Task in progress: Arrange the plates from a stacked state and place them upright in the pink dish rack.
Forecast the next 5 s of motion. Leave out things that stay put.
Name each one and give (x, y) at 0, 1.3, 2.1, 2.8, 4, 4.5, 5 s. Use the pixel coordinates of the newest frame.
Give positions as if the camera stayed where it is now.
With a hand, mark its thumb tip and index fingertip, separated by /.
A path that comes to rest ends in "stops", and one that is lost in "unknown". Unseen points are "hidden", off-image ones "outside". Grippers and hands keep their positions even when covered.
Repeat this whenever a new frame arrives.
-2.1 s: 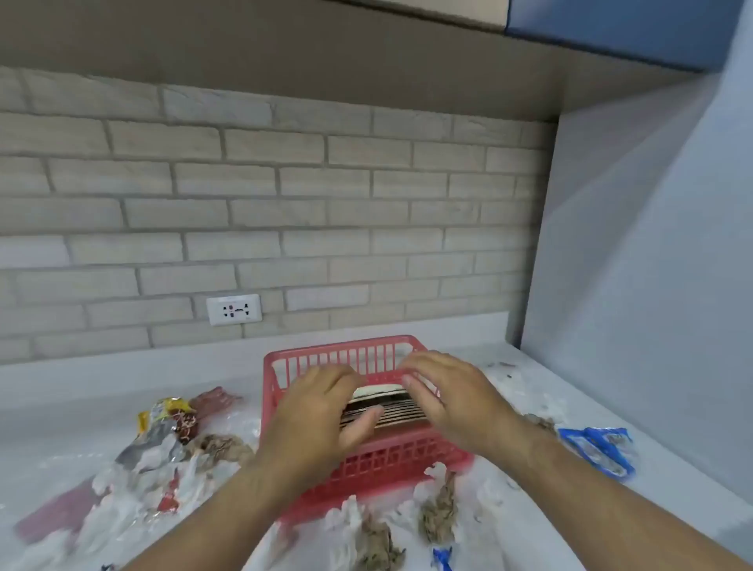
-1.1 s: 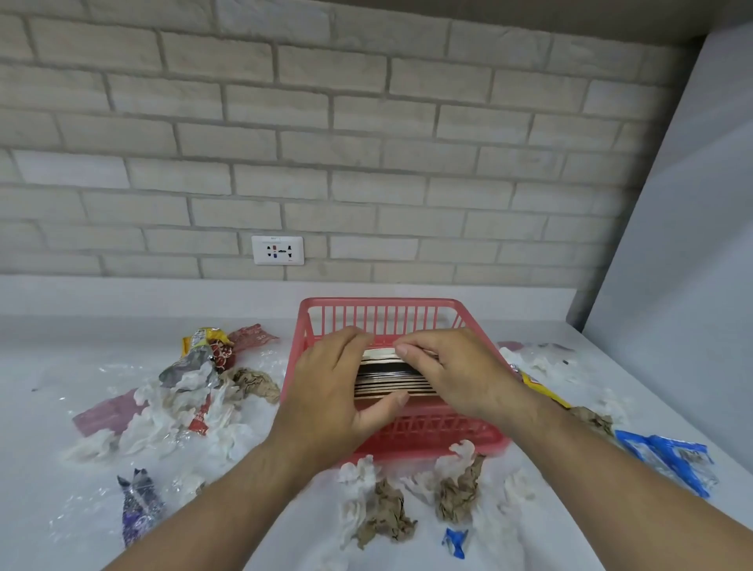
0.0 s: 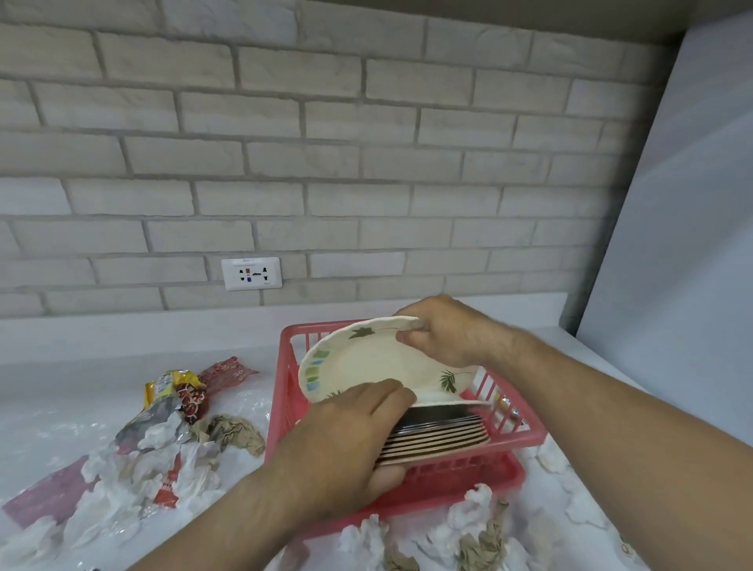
white leaf-patterned plate: (379, 363) (453, 347) (450, 356) (442, 349) (473, 355) stops
white leaf-patterned plate: (447, 404) (438, 382) (355, 387) (341, 379) (364, 375) (361, 371) (372, 359)
steel plate: (435, 416) (445, 391) (379, 401) (323, 409) (343, 390) (345, 388) (348, 387)
tan plate: (433, 454) (416, 422) (321, 413) (304, 419) (314, 403) stops
left hand: (414, 466)/(419, 399) (386, 403)/(404, 369) (312, 349)/(357, 362) (329, 325)/(335, 330) (349, 293)/(342, 274) (346, 288)/(337, 282) (346, 292)/(356, 275)
right hand: (399, 331)/(408, 344) (492, 334)/(479, 313) (484, 334)/(468, 314) (480, 332)/(467, 309) (510, 342)/(495, 330) (489, 292)/(520, 260) (390, 370)/(381, 326)

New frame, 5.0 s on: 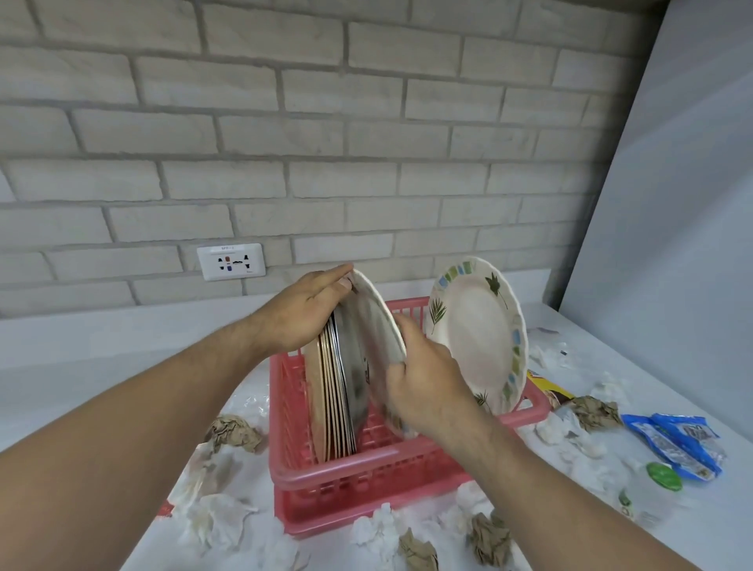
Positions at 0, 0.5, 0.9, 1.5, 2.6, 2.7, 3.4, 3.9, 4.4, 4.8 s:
white leaf-patterned plate: (379, 347) (459, 293) (454, 337) (463, 344) (471, 312) stops
steel plate: (352, 377) (353, 369) (353, 369) (352, 362) (341, 375) (345, 366) (437, 324) (444, 351) (443, 366) (447, 331)
steel plate: hidden hidden hidden hidden hidden hidden (339, 372) (345, 373) (349, 369) (351, 382)
left hand: (345, 278)/(352, 260) (345, 283)/(336, 268) (344, 283)/(336, 266) (342, 277)/(334, 261) (320, 284)/(331, 283) (315, 284)/(326, 279) (321, 285)/(326, 272) (330, 285)/(327, 267) stops
right hand: (396, 358)/(384, 312) (500, 256)/(482, 211) (483, 310)/(459, 247) (464, 283)/(489, 269) (336, 339)/(333, 341) (342, 329)/(344, 334) (464, 272)/(447, 227) (477, 304)/(463, 282) (392, 282)/(402, 264) (333, 326)/(334, 311)

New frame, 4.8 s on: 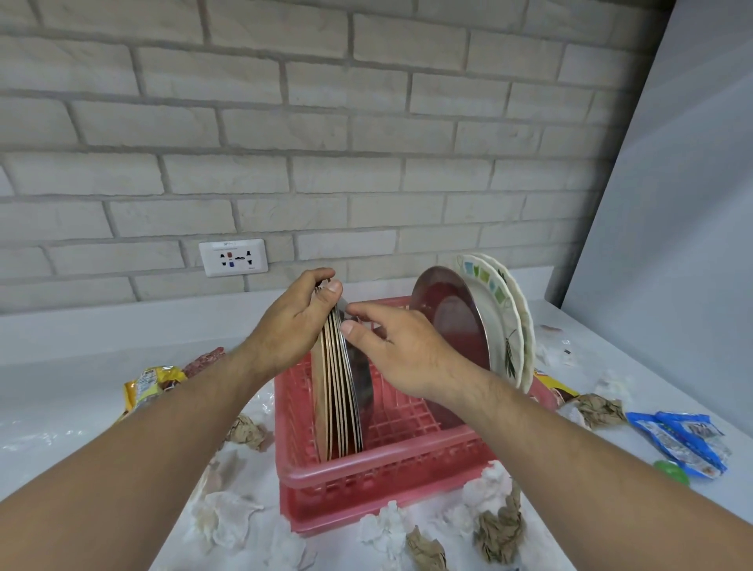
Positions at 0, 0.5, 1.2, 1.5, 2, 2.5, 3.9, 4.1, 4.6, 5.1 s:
steel plate: (359, 379) (356, 376) (354, 372) (354, 372) (356, 365) (390, 292) (430, 378) stops
steel plate: hidden hidden hidden hidden hidden (353, 369) (358, 364) (353, 360) (376, 294) (397, 330)
left hand: (335, 278)/(336, 266) (334, 280)/(334, 267) (339, 282)/(338, 267) (343, 282)/(342, 271) (336, 282)/(341, 276) (334, 286)/(338, 272) (331, 297)/(350, 265) (329, 298)/(354, 278) (326, 301)/(346, 294) (329, 301)/(349, 293)
right hand: (342, 322)/(341, 308) (359, 333)/(358, 330) (341, 320)/(355, 309) (342, 315)/(348, 320) (359, 305)/(365, 304) (422, 240)/(413, 235) (344, 312)/(356, 337) (351, 316)/(358, 319) (398, 233)/(396, 238) (419, 288)/(416, 272)

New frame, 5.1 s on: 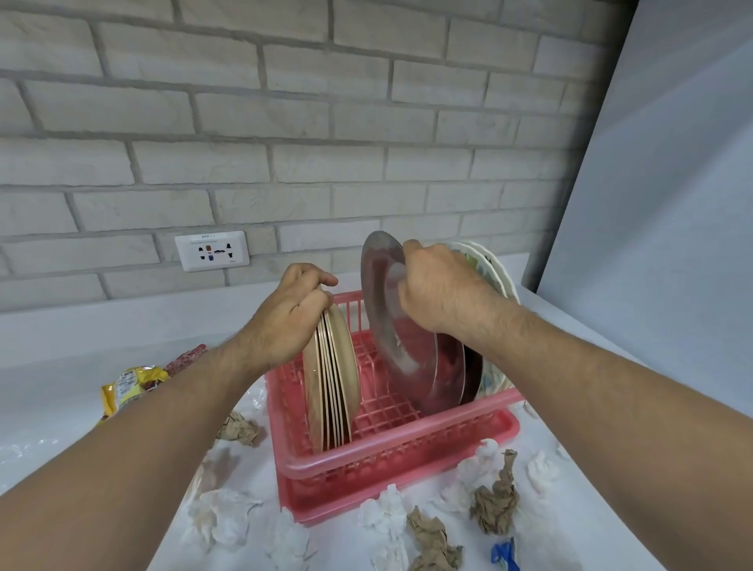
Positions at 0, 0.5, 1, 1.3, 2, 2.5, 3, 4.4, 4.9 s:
steel plate: (398, 316) (404, 338) (414, 338) (417, 338) (416, 331) stops
tan plate: (345, 367) (345, 367) (346, 366) (345, 367) (344, 366) (351, 360) (389, 296) (399, 349) (402, 347)
left hand: (323, 290)/(341, 282) (324, 290)/(342, 280) (323, 289)/(341, 282) (320, 290)/(339, 281) (321, 289)/(331, 275) (324, 287)/(351, 276) (324, 286)/(329, 272) stops
right hand: (413, 274)/(408, 258) (423, 308)/(406, 268) (451, 299)/(419, 249) (457, 305)/(422, 248) (360, 298)/(359, 317) (354, 320)/(352, 320) (429, 270)/(421, 239) (430, 319)/(427, 301) (438, 319)/(432, 299)

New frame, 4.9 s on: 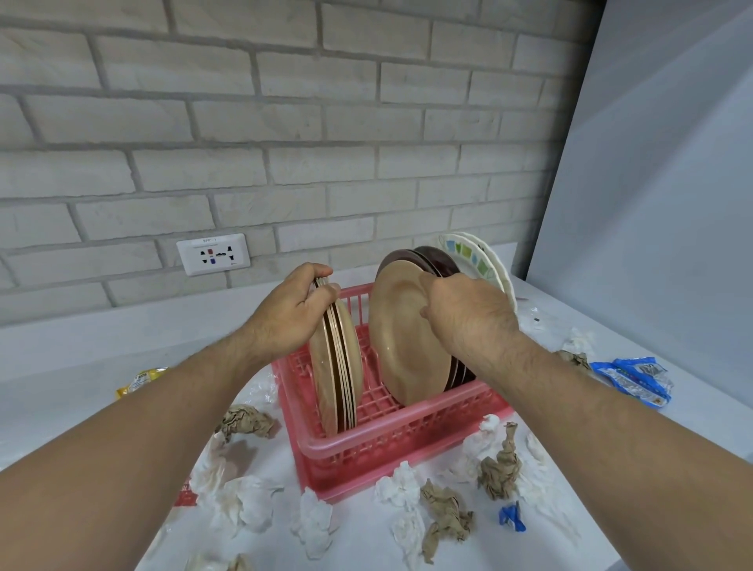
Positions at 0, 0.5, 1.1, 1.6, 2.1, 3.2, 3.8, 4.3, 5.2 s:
tan plate: (408, 333) (416, 313) stops
tan plate: (351, 359) (353, 358) (349, 345) (382, 305) (386, 337) (414, 379) stops
tan plate: hidden hidden (345, 365) (343, 356) (345, 358) (345, 347) (370, 314) (375, 342) (400, 376)
left hand: (333, 280)/(333, 265) (334, 279)/(339, 266) (327, 279)/(325, 266) (327, 279)/(325, 267) (330, 279)/(329, 267) (326, 281)/(327, 262) (328, 281)/(327, 267) (324, 281)/(323, 267) (315, 287)/(331, 272)
right hand: (439, 306)/(432, 288) (358, 300)/(366, 333) (356, 300)/(360, 312) (410, 252)/(401, 253) (429, 308)/(415, 304) (350, 325)/(354, 311) (389, 277)/(389, 264) (398, 318)/(388, 275) (340, 308)/(350, 344)

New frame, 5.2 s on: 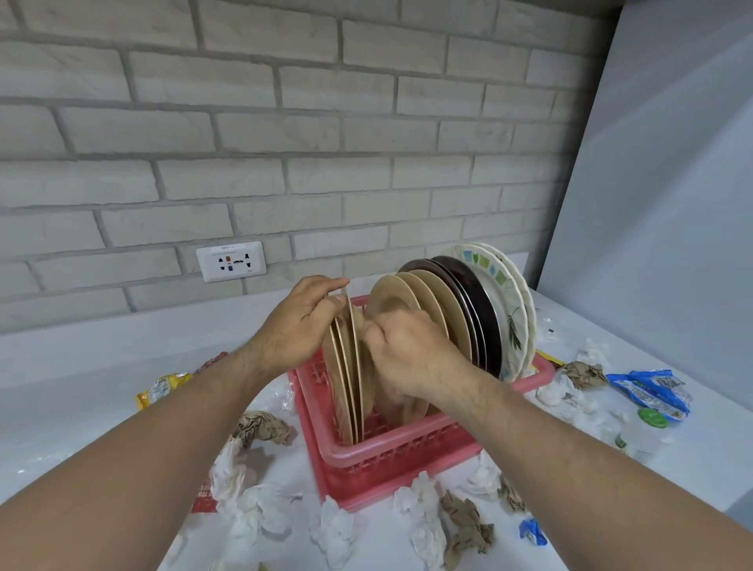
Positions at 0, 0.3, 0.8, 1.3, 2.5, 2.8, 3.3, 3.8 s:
tan plate: (362, 365) (366, 358) (380, 345) (385, 355) (398, 351) stops
tan plate: (349, 374) (347, 374) (347, 371) (346, 370) (371, 317) (372, 349) (370, 356) (374, 358)
tan plate: (338, 379) (335, 380) (335, 378) (334, 378) (333, 369) (325, 329) (307, 321) (314, 324)
left hand: (339, 296)/(353, 281) (335, 293)/(341, 272) (332, 294)/(328, 283) (332, 293)/(328, 280) (314, 316)/(321, 315) (294, 273)/(304, 273) (274, 263)/(286, 263) (283, 259)/(294, 261)
right hand: (364, 317)/(374, 353) (373, 325)/(389, 341) (400, 316)/(400, 312) (424, 327)/(417, 324) (401, 290)/(402, 290) (387, 323)/(384, 318) (406, 348)/(398, 321) (382, 324)/(378, 307)

